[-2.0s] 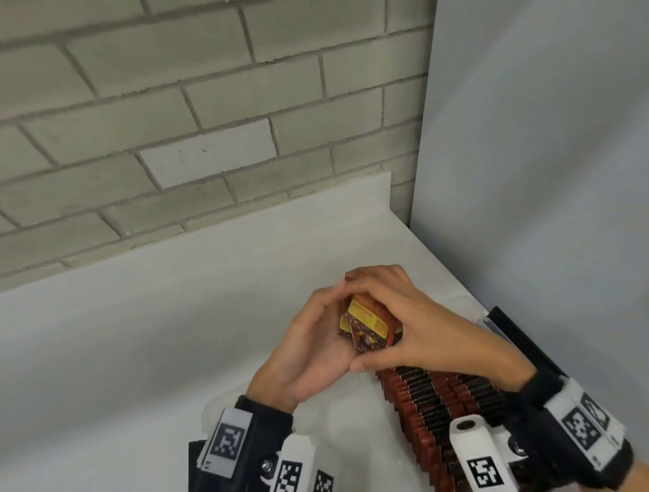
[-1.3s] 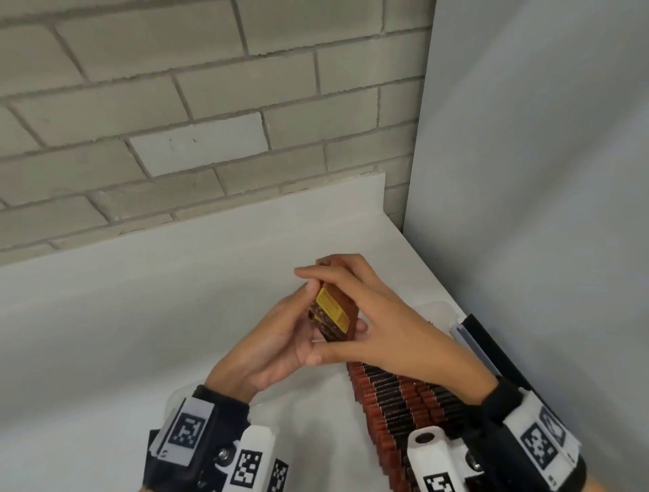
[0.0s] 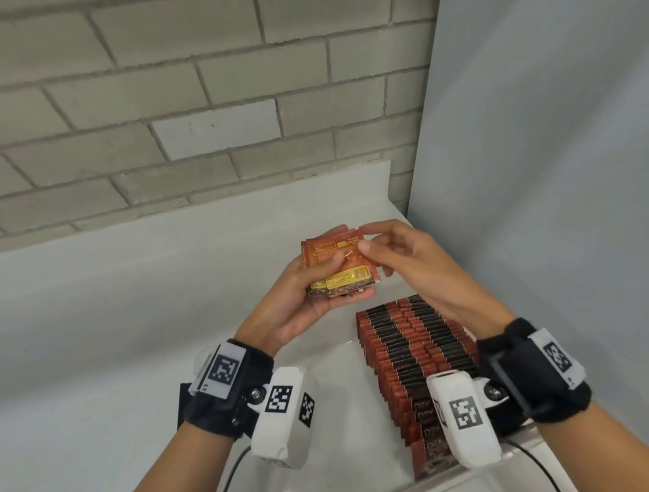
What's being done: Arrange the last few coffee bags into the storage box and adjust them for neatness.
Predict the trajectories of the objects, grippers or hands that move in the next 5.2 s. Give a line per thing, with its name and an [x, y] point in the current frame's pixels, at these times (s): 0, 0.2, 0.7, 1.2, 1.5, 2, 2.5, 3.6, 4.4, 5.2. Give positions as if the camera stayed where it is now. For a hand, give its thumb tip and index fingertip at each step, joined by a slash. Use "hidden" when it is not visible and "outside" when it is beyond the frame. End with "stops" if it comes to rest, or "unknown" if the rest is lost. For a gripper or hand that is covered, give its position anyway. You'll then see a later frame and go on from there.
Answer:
stack of red coffee bags: [339, 264] [339, 262] [327, 268] [321, 257] [326, 260] [338, 267] [347, 271] [379, 297] [357, 276] [364, 285]
red and black coffee bag: hidden [346, 255] [362, 275] [363, 255] [387, 264] [449, 452] [447, 457] [447, 461] [447, 461] hidden
red and black coffee bag: hidden hidden hidden hidden hidden [340, 270] [352, 271] [413, 310] [405, 289] [448, 461]
red and black coffee bag: hidden hidden hidden hidden hidden hidden hidden [381, 294] [360, 276] [365, 286]
left hand: [343, 256]/[354, 233] [332, 242]/[346, 229] [359, 270]/[358, 242] [345, 255]/[356, 233] [344, 253]/[356, 238] [344, 256]/[355, 249] [355, 264]/[364, 243] [389, 271]/[414, 279] [390, 282]/[391, 242] [375, 265]/[392, 255]
right hand: [361, 242]/[356, 230] [366, 245]/[359, 236] [378, 249]/[366, 252] [378, 279]/[378, 276] [415, 278]/[412, 274] [462, 439]/[460, 441] [453, 449]/[442, 444] [438, 309]/[427, 296] [417, 326]/[412, 323] [461, 456]/[457, 456]

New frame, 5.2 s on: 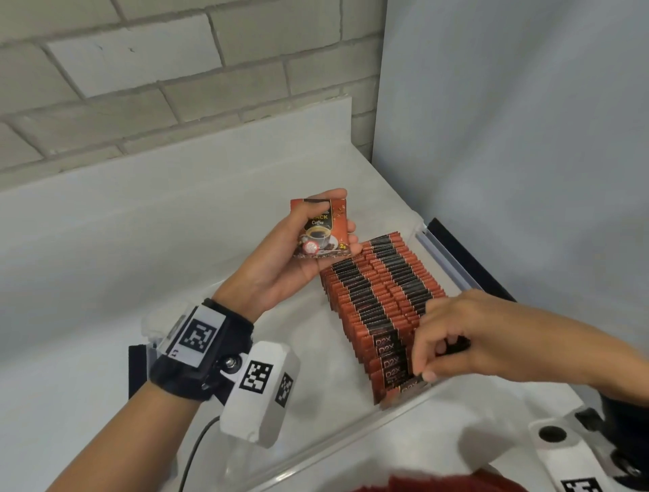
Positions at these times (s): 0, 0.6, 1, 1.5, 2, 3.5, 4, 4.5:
red and black coffee bag: [320, 228] [326, 230] [350, 247] [365, 276] [412, 378] [407, 383] [407, 383] hidden
red and black coffee bag: hidden hidden [314, 220] [329, 234] [331, 239] [362, 231] [363, 230] [401, 347]
left hand: [330, 204]/[350, 194] [337, 220]/[354, 192] [359, 244]/[365, 197] [363, 233]/[370, 204] [350, 226]/[368, 205] [323, 184]/[381, 237] [355, 234]/[365, 221] [304, 178]/[322, 196]
right hand: [417, 382]/[414, 383] [412, 365]/[400, 365] [386, 258]/[381, 247] [391, 257]/[387, 251] [424, 358]/[423, 363] [390, 235]/[382, 222] [395, 274]/[383, 244] [437, 328]/[427, 324]

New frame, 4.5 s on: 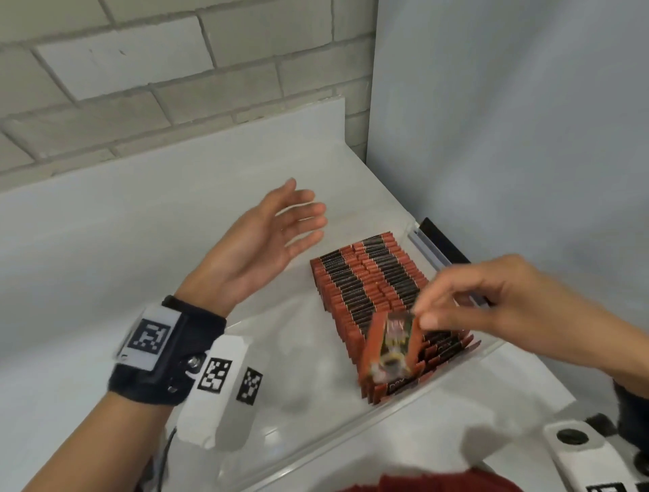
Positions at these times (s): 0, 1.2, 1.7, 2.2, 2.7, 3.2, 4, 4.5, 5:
red and black coffee bag: [390, 347] [404, 385] hidden hidden hidden hidden hidden hidden hidden
left hand: [294, 179]/[312, 197] [359, 306]/[370, 355] unknown

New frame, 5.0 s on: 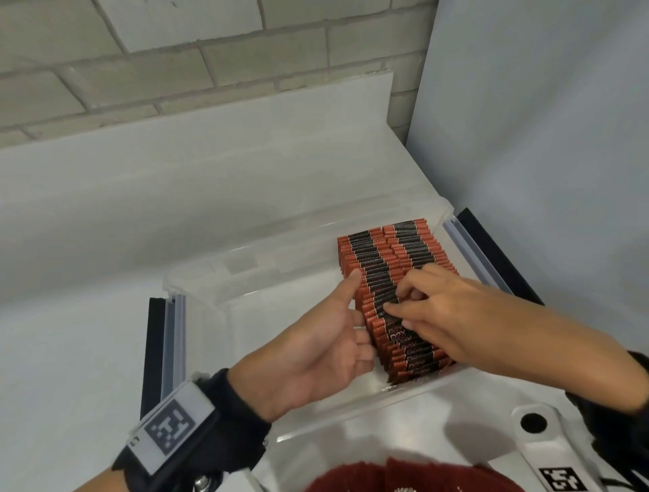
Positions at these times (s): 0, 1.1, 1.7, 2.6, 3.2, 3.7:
left hand: [365, 268]/[399, 323] [374, 282]/[412, 346] [369, 276]/[417, 333] [374, 284]/[415, 350] [371, 288]/[426, 355] [375, 284]/[415, 342]
right hand: [394, 315]/[370, 307] [448, 381]/[395, 370] [464, 326]/[425, 328] [410, 329]/[417, 335] [414, 376]/[444, 402] [392, 409]/[382, 390]

